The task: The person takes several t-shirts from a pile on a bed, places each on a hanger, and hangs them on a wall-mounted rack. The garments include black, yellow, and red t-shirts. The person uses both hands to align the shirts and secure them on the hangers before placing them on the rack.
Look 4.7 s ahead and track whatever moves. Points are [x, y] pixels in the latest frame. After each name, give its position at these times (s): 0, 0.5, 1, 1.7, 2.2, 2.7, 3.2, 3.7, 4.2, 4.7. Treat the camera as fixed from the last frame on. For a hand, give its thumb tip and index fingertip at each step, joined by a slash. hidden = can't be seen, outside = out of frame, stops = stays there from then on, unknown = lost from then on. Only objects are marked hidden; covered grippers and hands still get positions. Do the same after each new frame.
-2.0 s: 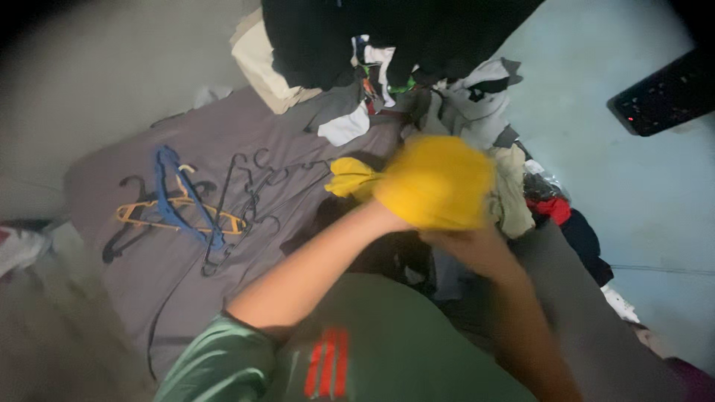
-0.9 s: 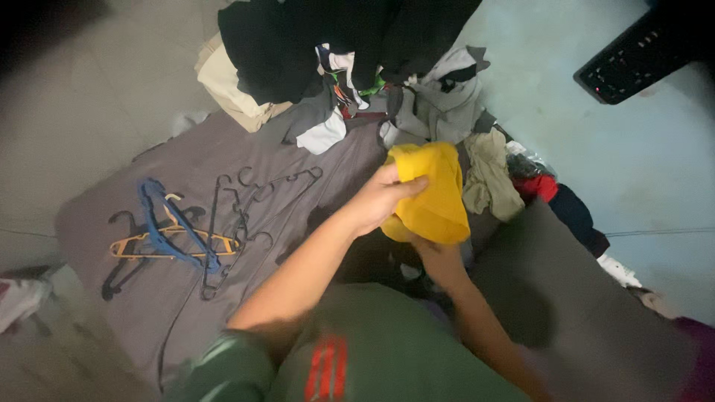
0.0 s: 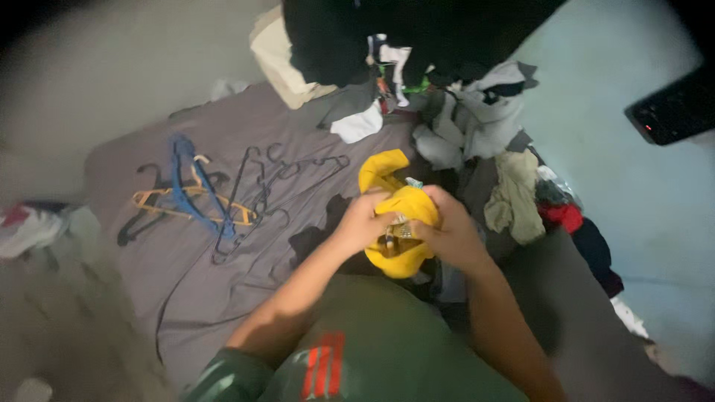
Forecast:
yellow t-shirt: [400, 223] [387, 210] [402, 185] [403, 193] [434, 226] [443, 232] [434, 219] [415, 205] [450, 213] [418, 189]
thin black plastic hanger: [299, 179] [299, 179] [303, 172] [331, 192] [391, 157] [457, 209] [548, 199] [495, 231] [691, 177] [456, 183]
left hand: [396, 219]/[400, 206] [348, 205]/[352, 187] [325, 205]/[314, 197] [330, 178]/[319, 188] [428, 200]/[418, 191] [424, 228]/[438, 217] [401, 209]/[401, 196] [409, 171]/[414, 177] [480, 173]/[475, 178] [434, 98]/[430, 115]
right hand: [414, 223]/[414, 201] [457, 232]/[450, 217] [492, 197]/[492, 180] [509, 172]/[478, 172] [513, 197]/[457, 202] [486, 209]/[468, 207] [556, 212]/[538, 207] [523, 234]/[510, 233] [676, 216]/[623, 217] [468, 228]/[462, 239]

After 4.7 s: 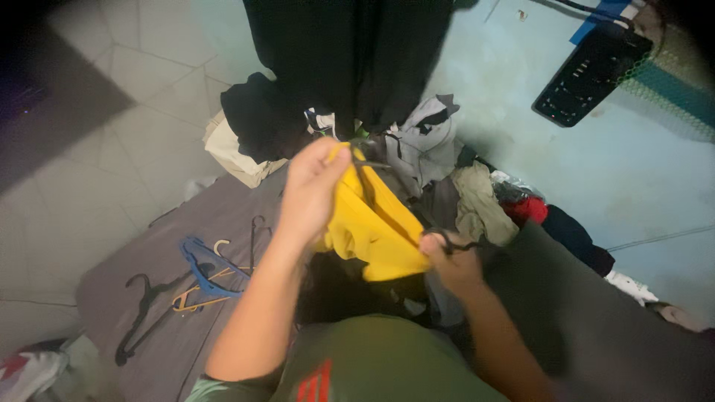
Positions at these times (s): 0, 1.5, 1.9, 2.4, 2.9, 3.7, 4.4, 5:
yellow t-shirt: [369, 223] [401, 237] [404, 243] [392, 248] [395, 240] [383, 306] [410, 176] outside
thin black plastic hanger: [402, 207] [390, 182] [398, 167] [398, 177] [429, 129] [415, 176] outside hidden
left hand: [346, 151]/[349, 165] [334, 189]/[314, 188] [336, 182]/[314, 183] [349, 193]/[318, 199] [375, 168]/[349, 168] [398, 260]/[389, 240] outside unknown
right hand: [429, 241]/[429, 252] [541, 201]/[532, 198] [560, 187]/[564, 170] [514, 193]/[508, 187] [426, 229]/[418, 185] [398, 212]/[397, 192] outside unknown

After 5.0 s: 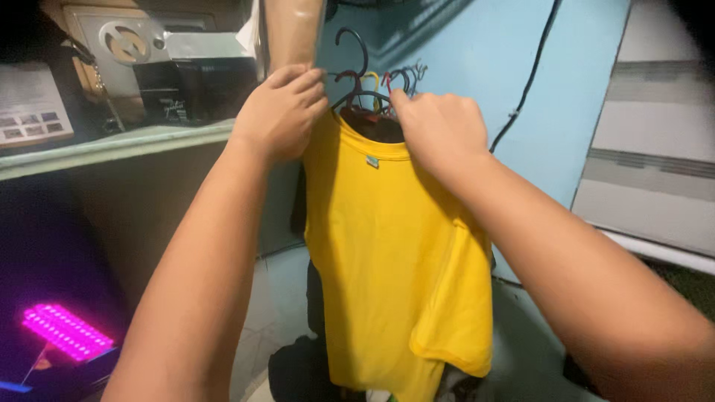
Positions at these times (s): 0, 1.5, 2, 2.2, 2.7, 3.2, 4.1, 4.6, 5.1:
yellow t-shirt: [391, 257] [368, 245] [381, 318] stops
black sleeveless shirt with gray shoulders: hidden hidden hidden hidden outside outside [439, 382] outside outside
left hand: [307, 124]/[327, 92] [315, 115]/[325, 93] [304, 151]/[316, 131] [310, 197]/[321, 181] [381, 366]/[398, 348] outside outside [372, 400]/outside [350, 371]/[348, 379]
right hand: [417, 117]/[407, 100] [383, 124]/[381, 123] [390, 291]/[385, 263] outside/[426, 368] outside outside [513, 386]/[505, 370] outside outside

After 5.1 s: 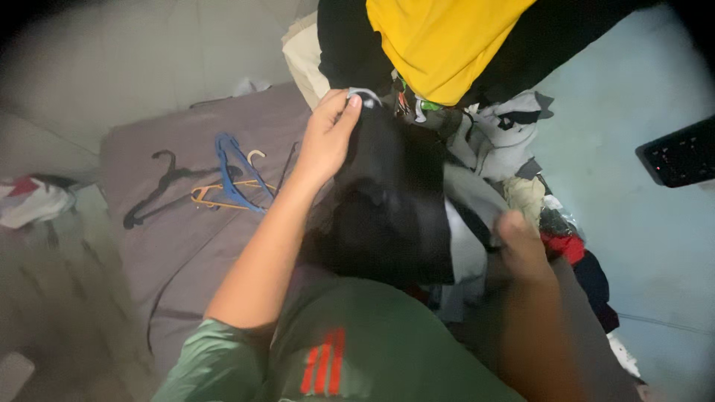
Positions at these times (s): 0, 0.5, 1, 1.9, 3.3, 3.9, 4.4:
black sleeveless shirt with gray shoulders: [397, 201] [441, 203] [476, 173] [466, 195] [571, 266] [587, 272] [549, 271]
thin black plastic hanger: [290, 165] [290, 165] [301, 166] [364, 154] [593, 238] [714, 189] outside
left hand: [360, 102]/[355, 111] [353, 203]/[345, 194] [333, 214]/[321, 206] [332, 163]/[333, 165] [517, 211]/[510, 196] [485, 292]/[523, 271] [456, 242]/[455, 237]
right hand: [489, 231]/[484, 220] [477, 235]/[483, 204] [487, 213]/[506, 198] [537, 216]/[532, 198] [591, 217]/[592, 202] [662, 189]/[634, 185] [711, 216]/[683, 214]

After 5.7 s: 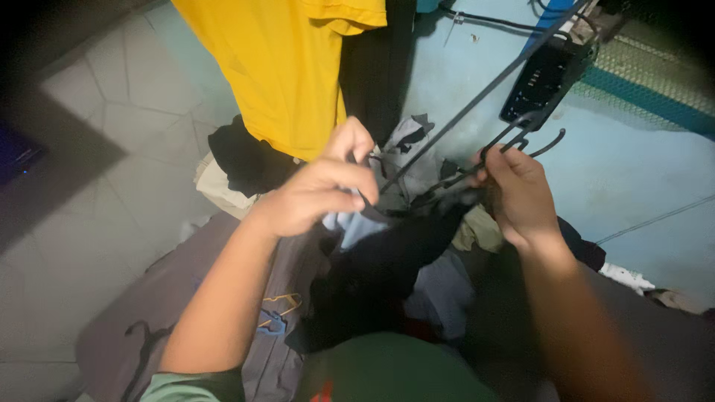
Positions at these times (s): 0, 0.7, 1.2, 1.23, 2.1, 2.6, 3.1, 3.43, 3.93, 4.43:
black sleeveless shirt with gray shoulders: [391, 251] [363, 242] [418, 219] [424, 218] [380, 194] [365, 222] [397, 192] [355, 106] [297, 29] [299, 27]
thin black plastic hanger: [492, 128] [407, 198] [461, 127] [461, 119] [374, 94] [365, 88] [361, 47] outside outside outside
left hand: [362, 214]/[366, 206] [303, 192]/[312, 184] [353, 160]/[346, 136] [357, 156]/[351, 128] [318, 103]/[297, 98] [310, 88]/[290, 89] outside outside outside outside
right hand: [494, 149]/[480, 162] [436, 210]/[437, 212] [497, 129]/[510, 132] [500, 118]/[515, 124] [523, 69]/[523, 78] [449, 106]/[458, 75] [458, 27]/[469, 34] outside outside outside

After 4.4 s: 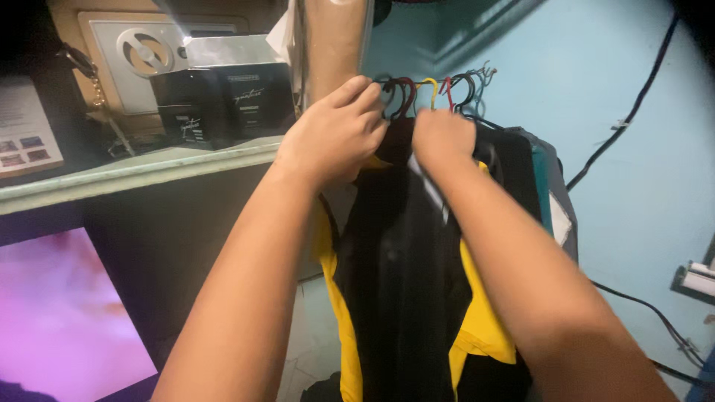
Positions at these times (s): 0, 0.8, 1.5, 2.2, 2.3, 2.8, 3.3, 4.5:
black sleeveless shirt with gray shoulders: [402, 274] [394, 388] stops
left hand: [358, 145]/[365, 122] [376, 198]/[385, 175] outside outside outside outside outside outside
right hand: [425, 123]/[428, 123] [444, 381]/[451, 343] outside outside outside outside outside outside

